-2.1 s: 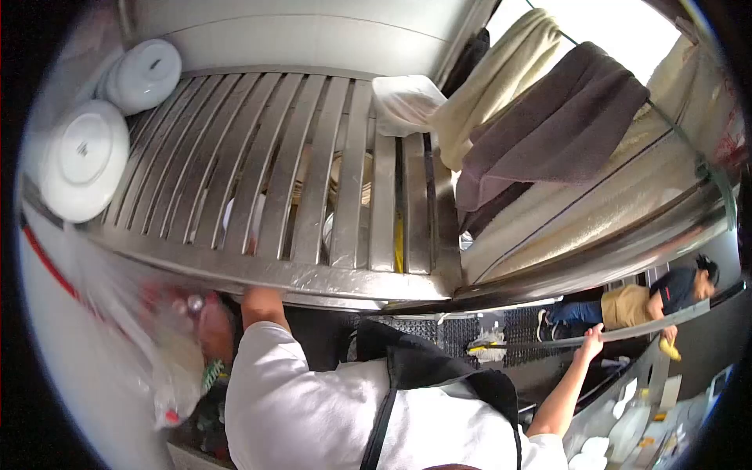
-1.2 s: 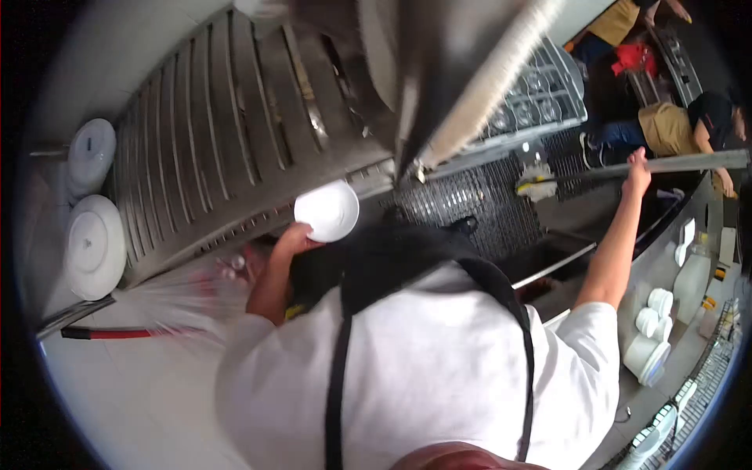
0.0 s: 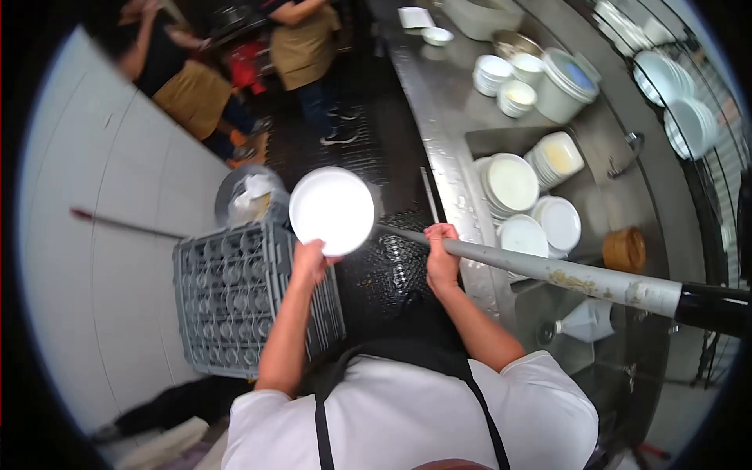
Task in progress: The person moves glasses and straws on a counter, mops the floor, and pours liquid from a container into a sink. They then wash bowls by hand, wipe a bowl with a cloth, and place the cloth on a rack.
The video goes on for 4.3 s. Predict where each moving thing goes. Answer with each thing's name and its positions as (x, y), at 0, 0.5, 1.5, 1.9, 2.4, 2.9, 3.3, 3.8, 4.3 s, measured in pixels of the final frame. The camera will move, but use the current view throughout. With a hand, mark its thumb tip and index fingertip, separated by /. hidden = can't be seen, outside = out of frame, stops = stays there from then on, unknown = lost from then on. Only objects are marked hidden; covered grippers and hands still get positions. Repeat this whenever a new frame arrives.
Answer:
mop with gray handle: (429, 240) (449, 237) (445, 234) (446, 234) (445, 241) (438, 250) (444, 219) (291, 159) (223, 208)
round white bowl: (331, 210) (519, 130) (449, 60) stops
left hand: (326, 243)/(328, 228) (485, 122)/(499, 104) (444, 78)/(446, 74) (436, 79)/(437, 78) (443, 75)/(442, 77) (447, 67)/(445, 71) (426, 147)/(430, 136) (302, 141)/(303, 146) (194, 188)/(196, 199)
right hand: (435, 224)/(431, 232) (451, 196)/(446, 201) (452, 182)/(450, 187) (455, 180)/(453, 185) (459, 186)/(458, 190) (455, 190)/(454, 193) (443, 163)/(444, 165) (367, 173)/(381, 156) (388, 168)/(389, 166)

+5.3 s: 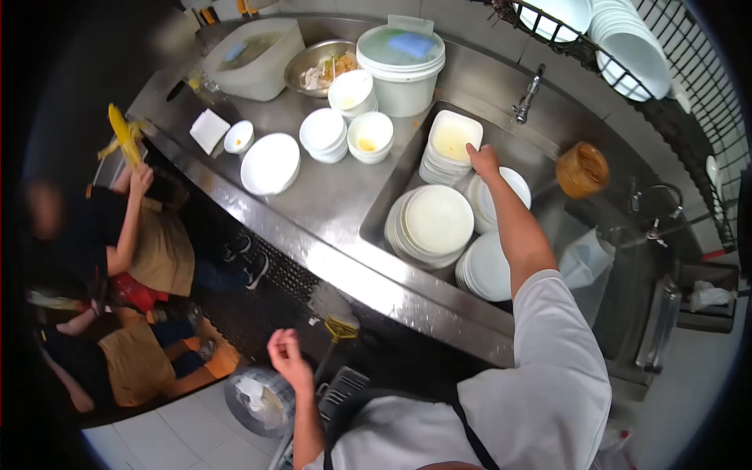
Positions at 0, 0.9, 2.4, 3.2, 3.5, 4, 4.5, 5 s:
square white dish: (455, 136) (462, 125) (452, 162) (453, 139) (460, 166) (467, 172) (459, 158) (434, 162)
blue sponge: (412, 45) (412, 45) (455, 157) (440, 151) (473, 120) (476, 130) (494, 149) (417, 95)
left hand: (289, 339)/(282, 332) (451, 139)/(432, 122) (442, 158)/(443, 149) (435, 141)/(432, 131) (451, 158)/(448, 152) (463, 163)/(461, 156) (442, 171)/(437, 143) (413, 174)/(413, 153)
right hand: (468, 145)/(482, 149) (480, 113)/(478, 106) (446, 166)/(446, 137) (440, 168)/(441, 142) (481, 130)/(474, 117) (488, 142)/(475, 133) (481, 152)/(493, 148) (418, 104)/(422, 88)

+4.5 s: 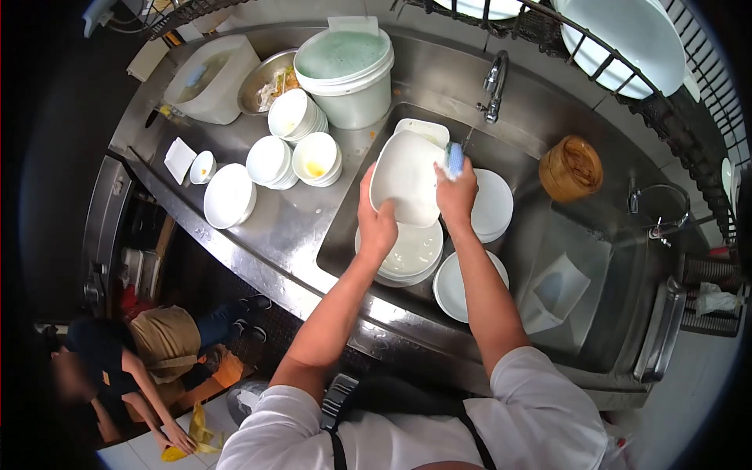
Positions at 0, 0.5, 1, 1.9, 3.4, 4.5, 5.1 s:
square white dish: (408, 179) (375, 189) (374, 208) (460, 174) (450, 167) (445, 184) (430, 179)
blue sponge: (455, 160) (351, 113) (342, 58) stops
left hand: (386, 199)/(377, 166) (351, 206)/(353, 180) (352, 224)/(354, 201) (451, 191)/(448, 176) (460, 176)/(468, 175) (474, 185)/(457, 154) (424, 199)/(422, 189)
right hand: (438, 167)/(452, 159) (348, 125)/(352, 105) (446, 100)/(452, 87) (456, 155)/(456, 150) (461, 162)/(461, 146) (483, 177)/(467, 177) (464, 177)/(450, 178)

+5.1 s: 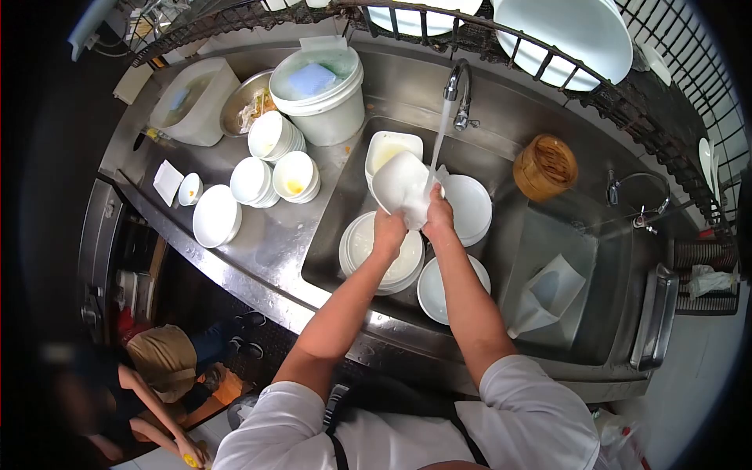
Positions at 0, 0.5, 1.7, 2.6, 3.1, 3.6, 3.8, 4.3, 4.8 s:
square white dish: (404, 189) (383, 166) (518, 208) (494, 454) outside outside outside outside outside
left hand: (399, 208)/(396, 199) (363, 197)/(359, 171) (393, 238)/(392, 200) (512, 429)/(520, 425) outside/(554, 464) unknown
right hand: (438, 184)/(424, 186) (454, 158)/(445, 162) (527, 250)/(558, 228) outside unknown

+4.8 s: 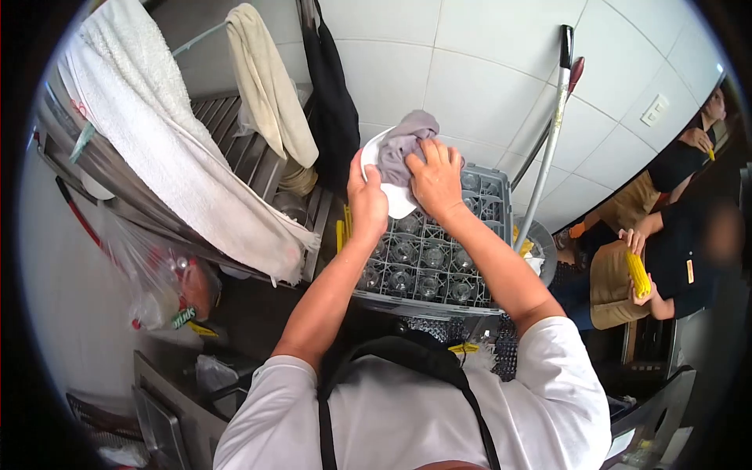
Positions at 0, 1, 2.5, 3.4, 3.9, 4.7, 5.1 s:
square white dish: (388, 174) (406, 199) (428, 153) (462, 162) (497, 154) (400, 179) (387, 158)
grayish purple cloth: (411, 147) (427, 133) (462, 194) (462, 196) (450, 205) (458, 179) (436, 199)
left hand: (368, 159)/(368, 145) (406, 164)/(410, 146) (375, 174)/(398, 165) (388, 220)/(418, 162) (398, 256)/(427, 244) (314, 200)/(341, 175) (354, 140)/(366, 139)
right hand: (409, 176)/(409, 157) (415, 160)/(418, 140) (457, 166)/(455, 158) (460, 165)/(450, 156) (494, 159)/(481, 156) (435, 166)/(436, 160) (424, 186)/(426, 194)

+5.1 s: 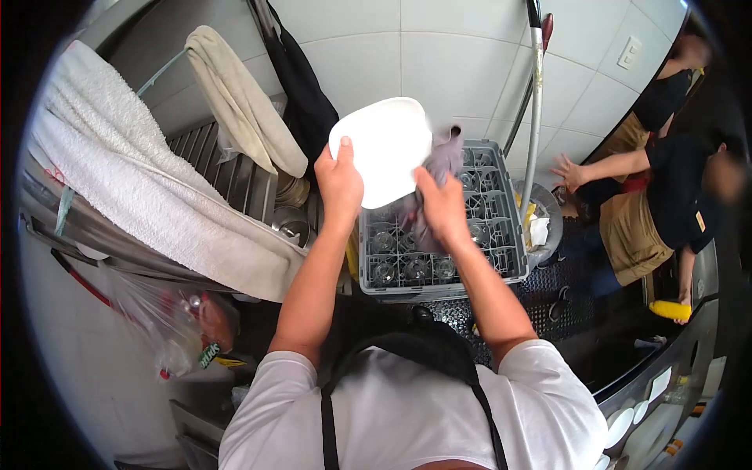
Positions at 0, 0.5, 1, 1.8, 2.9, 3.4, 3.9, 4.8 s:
square white dish: (381, 152) (419, 132) (425, 173) (413, 134) (480, 128) (501, 136) (501, 148) (592, 262)
grayish purple cloth: (437, 182) (433, 169) (481, 119) (431, 188) (536, 107) (578, 146) (482, 244) (572, 326)
left hand: (344, 140)/(355, 137) (388, 122)/(383, 115) (409, 147)/(412, 148) (412, 155)/(413, 146) (472, 120)/(482, 113) (474, 118)/(485, 115) (509, 146)/(513, 150) (570, 236)/(564, 241)
right hand: (423, 172)/(427, 180) (397, 202)/(408, 195) (468, 136)/(453, 132) (443, 194)/(442, 165) (496, 138)/(510, 118) (538, 143)/(542, 139) (509, 199)/(523, 176) (630, 282)/(628, 275)

